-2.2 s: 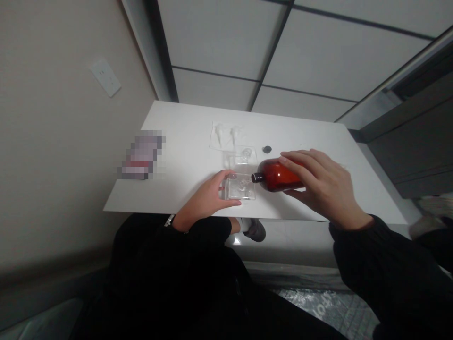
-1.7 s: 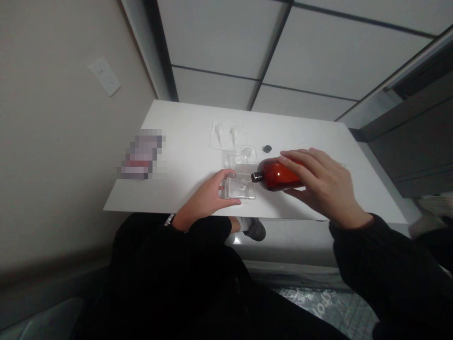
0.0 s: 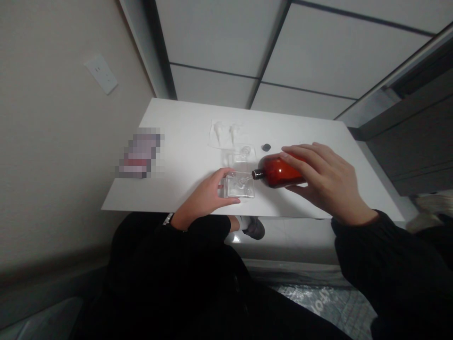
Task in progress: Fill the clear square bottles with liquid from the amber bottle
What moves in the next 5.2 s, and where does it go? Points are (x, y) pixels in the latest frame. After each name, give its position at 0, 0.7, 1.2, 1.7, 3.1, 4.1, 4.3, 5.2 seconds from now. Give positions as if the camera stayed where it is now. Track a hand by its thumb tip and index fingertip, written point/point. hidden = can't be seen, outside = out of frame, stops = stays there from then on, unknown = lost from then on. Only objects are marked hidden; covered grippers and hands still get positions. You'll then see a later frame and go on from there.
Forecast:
amber bottle: (285, 170) (289, 170) (303, 184) (305, 179) (275, 156) (276, 156) stops
clear square bottle: (239, 185) (224, 182) (217, 158) (228, 160) (218, 172) stops
left hand: (238, 202)/(236, 173) (221, 197)/(221, 169) (218, 169)/(212, 139) (234, 171)/(237, 146) (203, 149)/(187, 157) (200, 142)/(179, 157) stops
right hand: (283, 177)/(277, 154) (273, 184)/(293, 152) (288, 196)/(310, 170) (289, 191)/(311, 166) (278, 164)/(272, 143) (279, 162)/(271, 142) stops

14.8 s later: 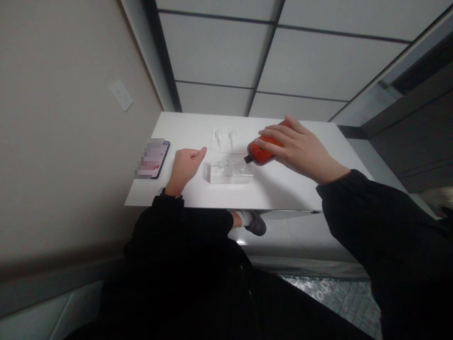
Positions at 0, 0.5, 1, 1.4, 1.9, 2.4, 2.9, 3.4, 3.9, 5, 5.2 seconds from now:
amber bottle: (270, 145) (271, 151) (287, 152) (289, 181) (300, 164) (247, 138) (236, 137) (233, 136) (232, 135) (232, 131) (232, 131)
left hand: (205, 149)/(188, 163) (204, 149)/(188, 161) (197, 156)/(195, 171) unknown
right hand: (275, 146)/(256, 144) (270, 160)/(262, 140) (272, 171)/(292, 139) (277, 194)/(292, 164) (285, 181)/(303, 147) (246, 148)/(245, 124) (238, 145)/(224, 130) (238, 144)/(220, 135) (240, 143)/(219, 138) stops

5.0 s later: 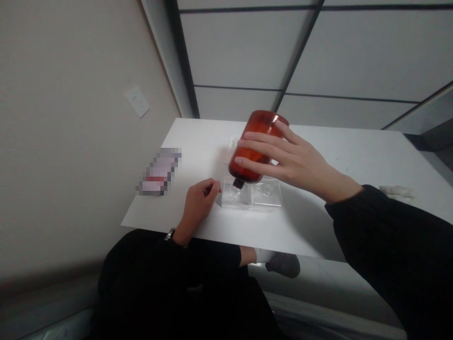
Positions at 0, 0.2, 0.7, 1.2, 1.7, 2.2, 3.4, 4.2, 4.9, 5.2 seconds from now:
amber bottle: (258, 146) (258, 146) (258, 146) (259, 146) (262, 152) (300, 154) (313, 155) (307, 157) (299, 162) (298, 162)
right hand: (266, 157)/(234, 161) (265, 158)/(234, 161) (268, 157)/(234, 162) (261, 164)/(229, 163) (262, 164)/(240, 151) (297, 168)/(281, 151) (310, 170)/(270, 175) (303, 171)/(259, 181) (276, 184)/(247, 188) (278, 182)/(250, 192)

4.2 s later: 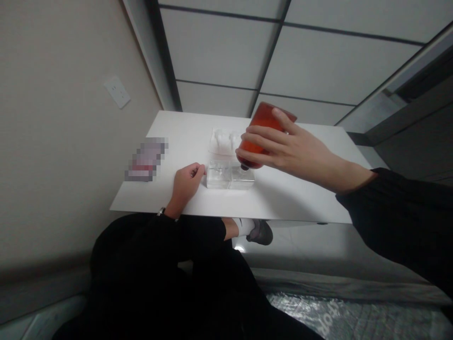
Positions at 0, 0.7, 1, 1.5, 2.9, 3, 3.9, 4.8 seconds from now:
amber bottle: (265, 135) (257, 138) (256, 138) (268, 142) (281, 157) stops
black bottle cap: hidden hidden hidden hidden (282, 143) (307, 138) (286, 149) (284, 148)
left hand: (203, 167)/(203, 177) (202, 167)/(203, 176) (203, 167)/(203, 177) (202, 166)/(203, 176) (225, 178)/(227, 158) stops
right hand: (266, 150)/(234, 157) (246, 158)/(225, 163) (247, 156)/(227, 167) (266, 155)/(239, 149) (279, 149)/(278, 144) (299, 145)/(306, 131) (282, 153)/(292, 151) (271, 149)/(281, 140)

